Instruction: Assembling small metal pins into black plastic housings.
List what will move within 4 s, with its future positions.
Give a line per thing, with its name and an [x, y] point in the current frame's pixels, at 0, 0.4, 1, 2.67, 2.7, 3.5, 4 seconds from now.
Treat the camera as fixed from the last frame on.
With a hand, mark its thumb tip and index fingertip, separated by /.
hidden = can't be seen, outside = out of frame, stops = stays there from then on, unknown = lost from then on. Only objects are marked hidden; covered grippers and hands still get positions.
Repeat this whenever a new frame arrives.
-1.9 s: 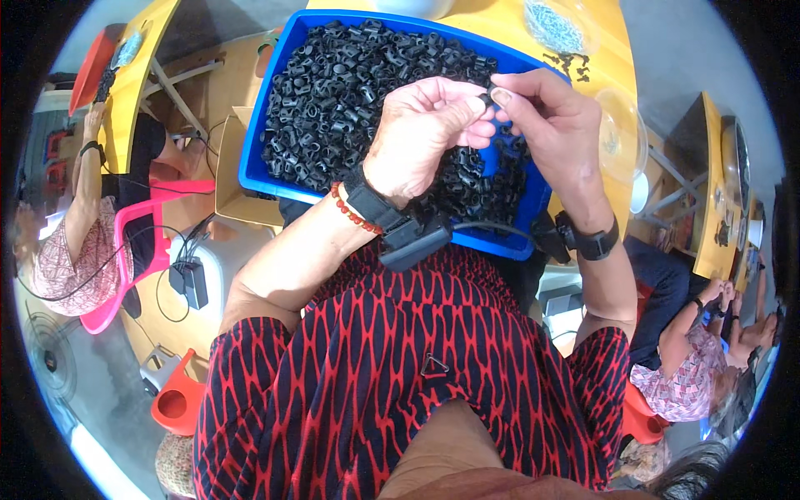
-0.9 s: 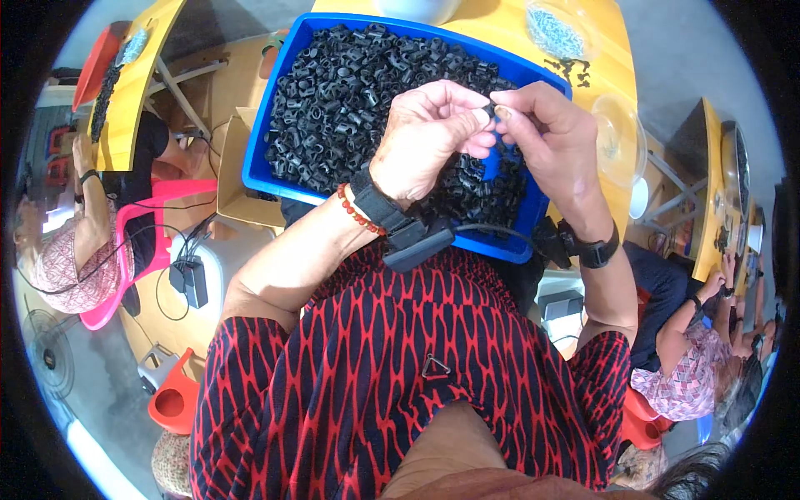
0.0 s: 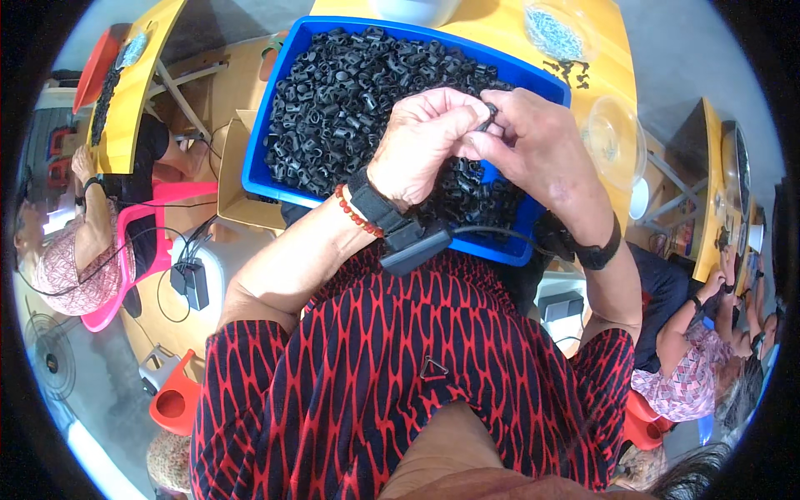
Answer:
black plastic housing: [489, 116] [491, 115] [487, 107] [492, 104] [492, 104] [490, 98] [491, 105]
left hand: [476, 112]/[486, 115] [482, 114]/[492, 115] [482, 115]/[486, 109] [488, 110]/[493, 104] [488, 109]/[493, 104] [478, 102]/[486, 96] [480, 104]/[486, 102]
right hand: [479, 146]/[490, 107] [490, 139]/[499, 98] [481, 129]/[499, 90] [507, 111]/[503, 98] [506, 111]/[503, 97] [500, 114]/[495, 85] [486, 128]/[498, 107]

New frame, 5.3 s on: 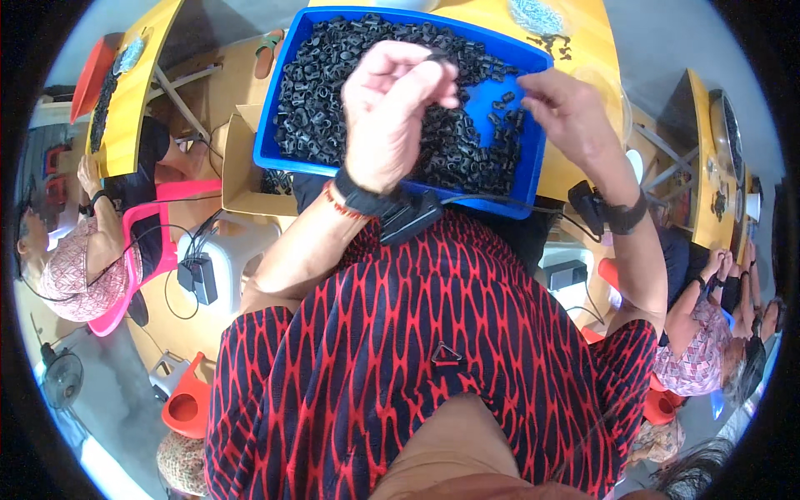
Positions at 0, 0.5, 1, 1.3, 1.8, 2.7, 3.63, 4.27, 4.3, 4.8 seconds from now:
black plastic housing: hidden hidden [530, 100] [493, 116] [495, 133] [481, 103] [467, 83] stops
left hand: [426, 71]/[430, 53] [216, 156]/[225, 156] [222, 156]/[221, 153] [349, 104]/[364, 90] [492, 131]/[487, 131] [472, 97]/[481, 97] [450, 77]/[466, 72] stops
right hand: [529, 102]/[527, 85] [502, 115]/[499, 103] [536, 110]/[529, 82] [502, 124]/[499, 109] [510, 142]/[507, 137] [599, 122]/[599, 119] [522, 71]/[505, 59] [517, 74]/[504, 61] [517, 75]/[505, 62] [508, 79]/[499, 64]

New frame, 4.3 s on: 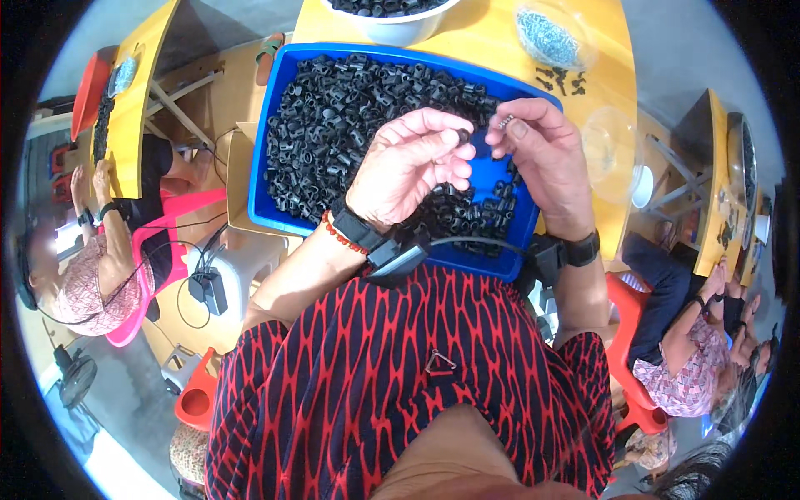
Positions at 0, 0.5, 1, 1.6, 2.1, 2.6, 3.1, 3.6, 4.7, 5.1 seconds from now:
black plastic housing: [462, 136] [463, 136] [464, 135] [474, 141] [476, 143] [475, 143] [476, 144] [477, 138] [488, 143] [474, 132]
small metal spring pin: [506, 121] [500, 125] [504, 122] [494, 131] [486, 141] [484, 142] [481, 143] [482, 136] hidden hidden
left hand: [445, 133]/[464, 125] [447, 131]/[465, 123] [447, 130]/[465, 124] [458, 137]/[473, 135] [459, 141]/[472, 139] [462, 142]/[470, 136] [459, 140]/[470, 139] [461, 135]/[471, 131] [481, 146]/[482, 142] [460, 133]/[469, 124]
right hand: [515, 126]/[504, 108] [506, 129]/[497, 111] [511, 126]/[501, 109] [505, 134]/[496, 116] [492, 147]/[487, 130] [488, 150]/[485, 137] [487, 153]/[483, 136] [490, 152]/[489, 127] [523, 134]/[522, 125] [499, 135]/[489, 120]

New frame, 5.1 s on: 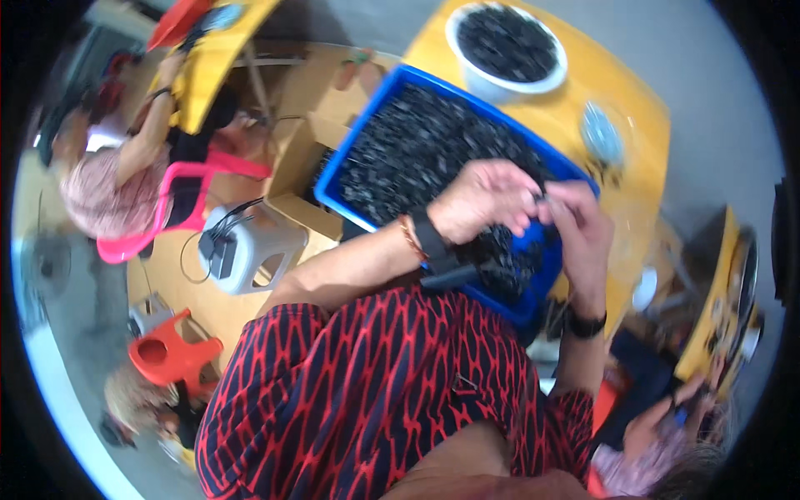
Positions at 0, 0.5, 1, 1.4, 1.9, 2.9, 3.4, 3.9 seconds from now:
black plastic housing: [539, 196] [537, 201] [536, 199] [537, 199] [538, 200] [540, 205] [526, 168] [486, 137]
right hand: [555, 205]/[552, 191] [554, 209]/[563, 184] [553, 208]/[557, 187] [551, 211]/[553, 191] [557, 201]/[557, 187] [546, 214]/[550, 199] [570, 208]/[570, 194] [529, 210]/[528, 203]

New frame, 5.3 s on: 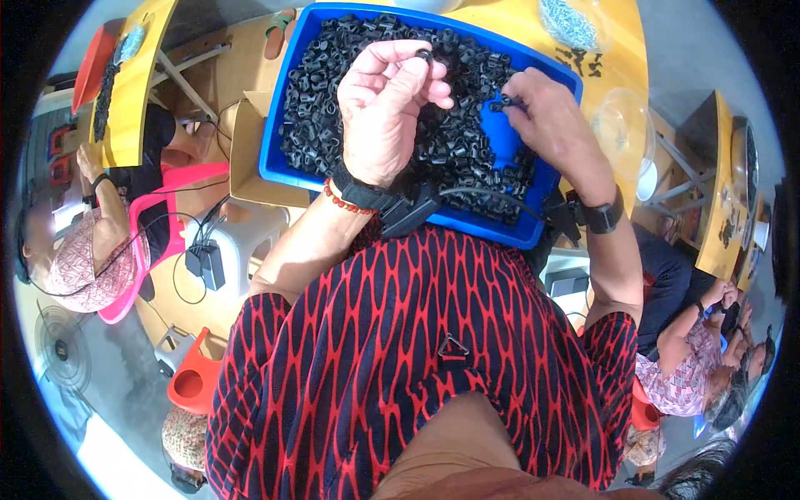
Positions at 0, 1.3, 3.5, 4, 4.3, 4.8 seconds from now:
black plastic housing: [424, 56] [459, 77] [476, 91] stops
small black plastic clip piece: [508, 101] [487, 93] [482, 85] stops
left hand: [415, 61]/[422, 48] [451, 81]/[460, 70] [468, 93]/[476, 87] [471, 96]/[476, 92] [471, 95]/[477, 89] [464, 87]/[472, 90]
right hand: [515, 111]/[510, 95] [496, 105]/[496, 95] [494, 93]/[485, 78] [494, 97]/[485, 85] [494, 98]/[487, 87] [477, 112]/[483, 80]

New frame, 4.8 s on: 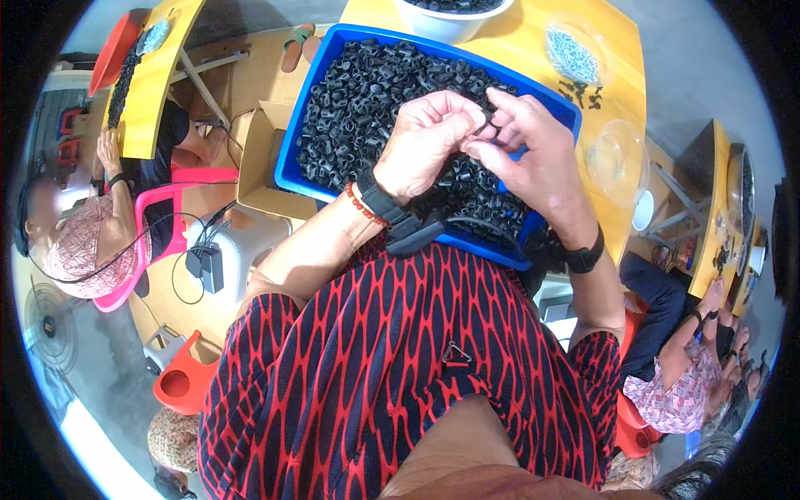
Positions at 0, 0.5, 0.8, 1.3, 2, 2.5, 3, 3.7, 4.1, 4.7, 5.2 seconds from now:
black plastic housing: hidden hidden hidden hidden hidden [514, 133] [516, 161] [514, 144] [514, 144] [513, 128] [512, 125]
small metal spring pin: hidden hidden hidden hidden hidden hidden hidden hidden hidden [574, 123] [549, 116]
left hand: [474, 115]/[481, 118] [482, 121]/[489, 125] [485, 128]/[491, 128] [486, 127]/[488, 126] [224, 137]/[228, 132] [227, 117]/[211, 116] [507, 149]/[503, 147] [509, 136]/[515, 136] [509, 136]/[514, 137] [501, 122]/[518, 122] [500, 119]/[515, 117]
right hand: [483, 138]/[491, 109] [486, 141]/[500, 122] [485, 141]/[496, 111] [483, 142]/[493, 107] [504, 152]/[508, 141] [525, 142]/[521, 132] [518, 172]/[525, 146] [603, 147]/[596, 143] [605, 148]/[604, 142] [574, 129]/[573, 121] [559, 119]/[548, 102]

